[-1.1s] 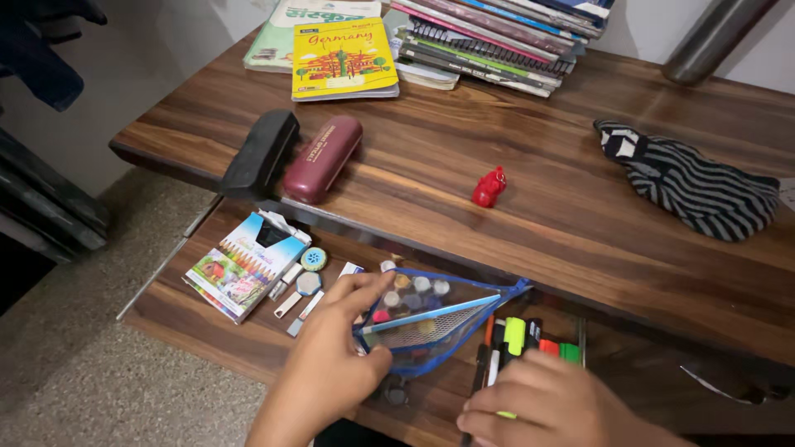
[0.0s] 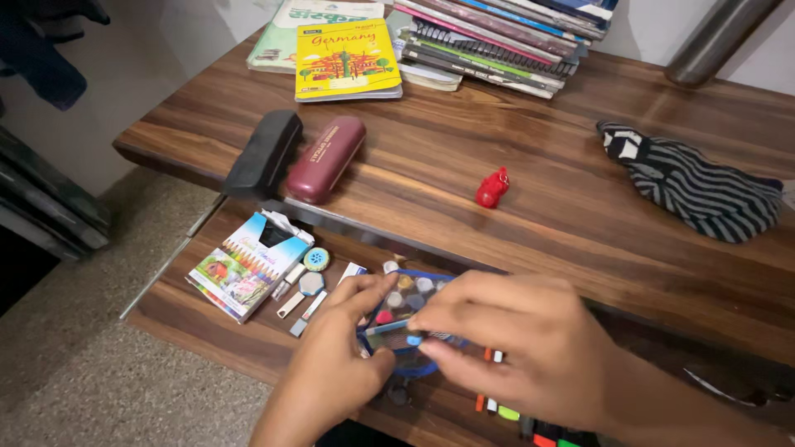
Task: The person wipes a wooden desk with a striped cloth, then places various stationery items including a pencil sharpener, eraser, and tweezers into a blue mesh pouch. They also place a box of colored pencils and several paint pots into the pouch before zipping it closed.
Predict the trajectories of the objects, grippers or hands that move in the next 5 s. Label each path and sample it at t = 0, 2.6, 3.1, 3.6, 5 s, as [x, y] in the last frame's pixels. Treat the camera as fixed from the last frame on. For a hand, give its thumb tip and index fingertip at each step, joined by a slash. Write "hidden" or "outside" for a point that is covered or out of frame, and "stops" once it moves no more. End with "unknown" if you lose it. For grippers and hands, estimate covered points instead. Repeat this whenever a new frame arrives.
clear mesh pouch with blue zipper: [407, 325] [425, 316] [434, 316] [433, 319] [416, 314]
orange pen: [483, 382] [483, 382] [483, 382] [435, 320] hidden
left hand: [384, 351]/[392, 276] [364, 307]/[373, 283] [363, 310]/[381, 286] [366, 317]/[384, 284] [372, 338]/[395, 269]
right hand: [432, 354]/[426, 328] [499, 384]/[491, 373] unknown

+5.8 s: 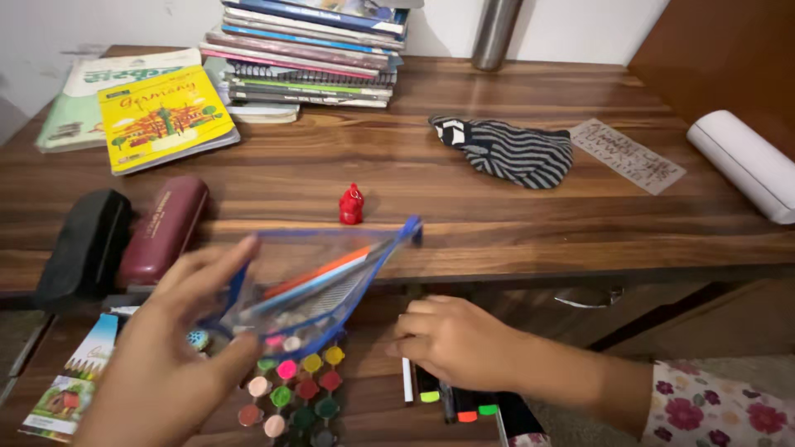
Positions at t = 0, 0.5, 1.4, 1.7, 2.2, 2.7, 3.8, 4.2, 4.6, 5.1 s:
clear mesh pouch with blue zipper: [317, 288] [342, 258] [334, 263] [328, 257] [314, 272] [333, 267] [331, 264] [329, 264] [330, 267] [318, 270]
orange pen: [317, 272] [340, 241] [327, 245] [325, 246] [293, 264] [330, 250] [329, 247] [327, 247] [328, 250] [317, 259]
white marker with black cap: [407, 375] [404, 361] [360, 371] [332, 288] [311, 279] [334, 268] [333, 264] [331, 264] [331, 267] [305, 283]
black marker: [448, 404] [448, 404] [448, 404] [448, 404] [448, 404] [448, 404] [448, 404] [432, 347] [417, 377] [344, 240]
left hand: [252, 342]/[256, 248] [296, 302]/[292, 217] [289, 307]/[283, 218] [290, 307]/[285, 215] [291, 316]/[284, 219] [286, 314]/[281, 219] [285, 310]/[281, 219] [283, 310]/[280, 216] [289, 313]/[280, 219] [279, 323]/[276, 224]
right hand: [413, 367]/[396, 355] [422, 397]/[419, 389] [393, 432]/[363, 418] [348, 331]/[324, 305] [336, 280]/[313, 259] [387, 317]/[363, 297] [467, 440]/[454, 424] [456, 437]/[452, 428] [459, 440]/[436, 426] [338, 327]/[307, 303]

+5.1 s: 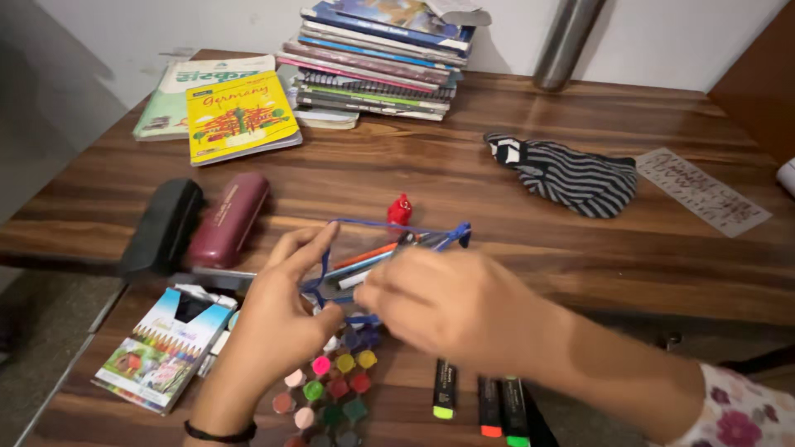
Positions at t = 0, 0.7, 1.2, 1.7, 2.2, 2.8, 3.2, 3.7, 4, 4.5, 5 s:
clear mesh pouch with blue zipper: [370, 267] [348, 339] [341, 383] [352, 368] [351, 348] [365, 346] [367, 294] [362, 308] [367, 310] [368, 328] [345, 336]
white marker with black cap: [358, 278] [356, 342] [355, 394] [353, 384] hidden hidden hidden hidden hidden hidden hidden
black marker: [407, 242] [358, 339] [331, 391] [340, 376] [344, 362] hidden hidden hidden hidden hidden hidden
left hand: [330, 313]/[336, 220] [328, 379]/[351, 301] [304, 404]/[344, 319] [303, 372]/[341, 312] [320, 319]/[335, 295] [358, 310]/[315, 271] [384, 324]/[354, 284] [358, 336]/[342, 297] [343, 336]/[321, 284] [319, 336]/[317, 327] [293, 333]/[297, 328]
right hand: [389, 323]/[364, 297] [334, 376]/[322, 355] [346, 371]/[347, 347] [368, 362]/[369, 338] [383, 393]/[369, 337] [397, 353]/[384, 337] [391, 373]/[383, 342] [406, 370]/[395, 333] [394, 381]/[362, 359] [362, 394]/[344, 369] [344, 380]/[313, 342]

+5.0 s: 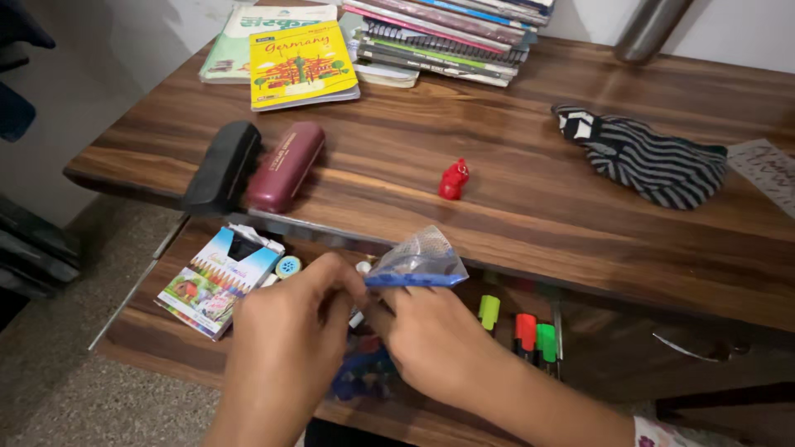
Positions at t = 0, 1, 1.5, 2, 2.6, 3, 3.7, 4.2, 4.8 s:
clear mesh pouch with blue zipper: [397, 298] [341, 316] [274, 316] [221, 338] [216, 339] [211, 342] [217, 346] [213, 350] [218, 341]
black marker: hidden hidden [282, 309] [217, 310] [218, 314] [214, 316] hidden hidden hidden
grey hexagonal eraser: [290, 289] [290, 289] [290, 289] [290, 289] [290, 289] [261, 299] [196, 321] hidden hidden
left hand: [349, 287]/[354, 283] [296, 299]/[305, 280] [216, 306]/[230, 278] [166, 335]/[182, 304] [162, 338]/[178, 302] [172, 339]/[186, 296] [172, 336]/[186, 296] [168, 333]/[182, 290] [181, 332]/[196, 290]
right hand: [390, 341]/[363, 299] [335, 343]/[313, 320] [321, 372]/[300, 327] [349, 297]/[320, 287] [291, 293]/[285, 280] [299, 298]/[276, 281] [212, 324]/[195, 317] [220, 312]/[201, 302] [236, 294]/[232, 284]

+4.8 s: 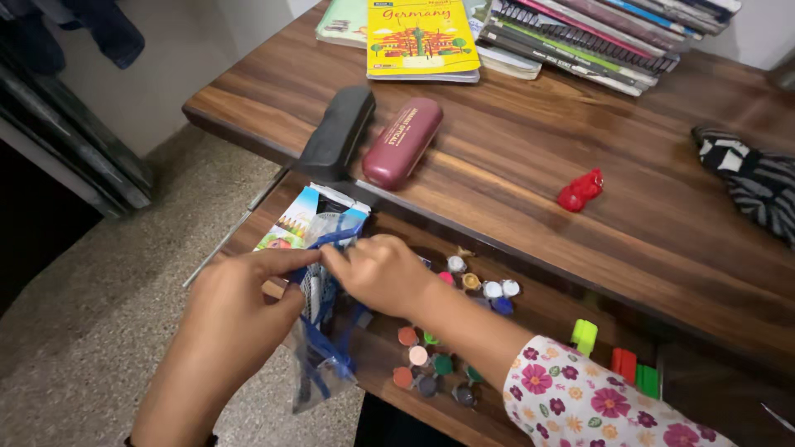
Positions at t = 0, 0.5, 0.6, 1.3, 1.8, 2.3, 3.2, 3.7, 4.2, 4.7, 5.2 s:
clear mesh pouch with blue zipper: [325, 310] [323, 309] [323, 309] [310, 312] [311, 315] [308, 320] [306, 312] [301, 313] [310, 308] stops
round blue pencil sharpener: [376, 243] [376, 243] [376, 243] [376, 243] [371, 253] [313, 296] [301, 284] stops
left hand: [295, 294]/[309, 254] [292, 289]/[305, 246] [288, 288]/[301, 245] [272, 297]/[287, 255] [276, 296]/[292, 256] [281, 298]/[302, 256] [277, 295]/[297, 253] [282, 292]/[298, 251] [279, 297]/[291, 256] [273, 299]/[293, 254] [281, 296]/[297, 257]
right hand: [336, 265]/[334, 254] [332, 263]/[325, 250] [337, 268]/[327, 252] [386, 256]/[368, 234] [378, 259]/[371, 245] [335, 304]/[317, 292] [322, 298]/[298, 288] [333, 300]/[315, 285] [389, 252]/[370, 241] [379, 262]/[369, 255] [360, 270]/[354, 256]

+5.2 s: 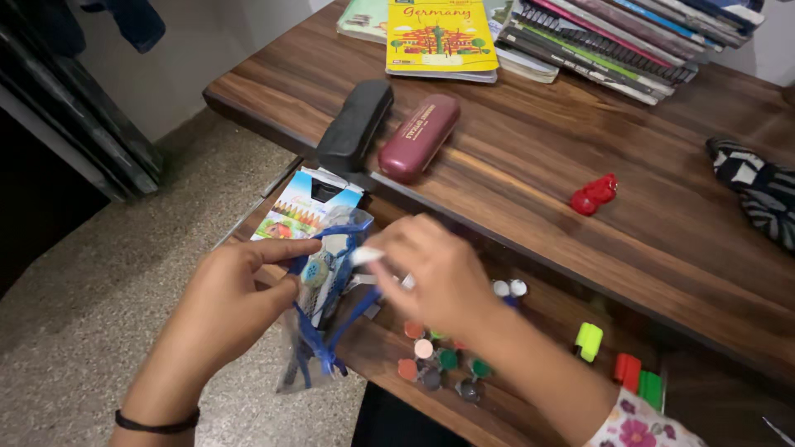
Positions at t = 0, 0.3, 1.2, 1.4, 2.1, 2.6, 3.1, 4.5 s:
clear mesh pouch with blue zipper: [325, 298] [324, 300] [328, 299] [329, 296] [321, 287] [323, 288] [318, 294] [308, 290]
slim grey and white lead case: [379, 298] [379, 298] [379, 298] [379, 298] [378, 310] [403, 276] [322, 278] hidden
left hand: [295, 284]/[312, 247] [298, 285]/[312, 243] [291, 286]/[311, 245] [286, 281]/[304, 236] [278, 270]/[292, 230] [278, 276]/[298, 235] [286, 280]/[303, 239] [252, 282]/[273, 244]
right hand: [374, 263]/[370, 249] [334, 315]/[321, 302] [385, 274]/[363, 273] [410, 260]/[401, 244] [392, 310]/[385, 301] [397, 291]/[400, 275] [316, 261]/[326, 251] [376, 291]/[373, 273]

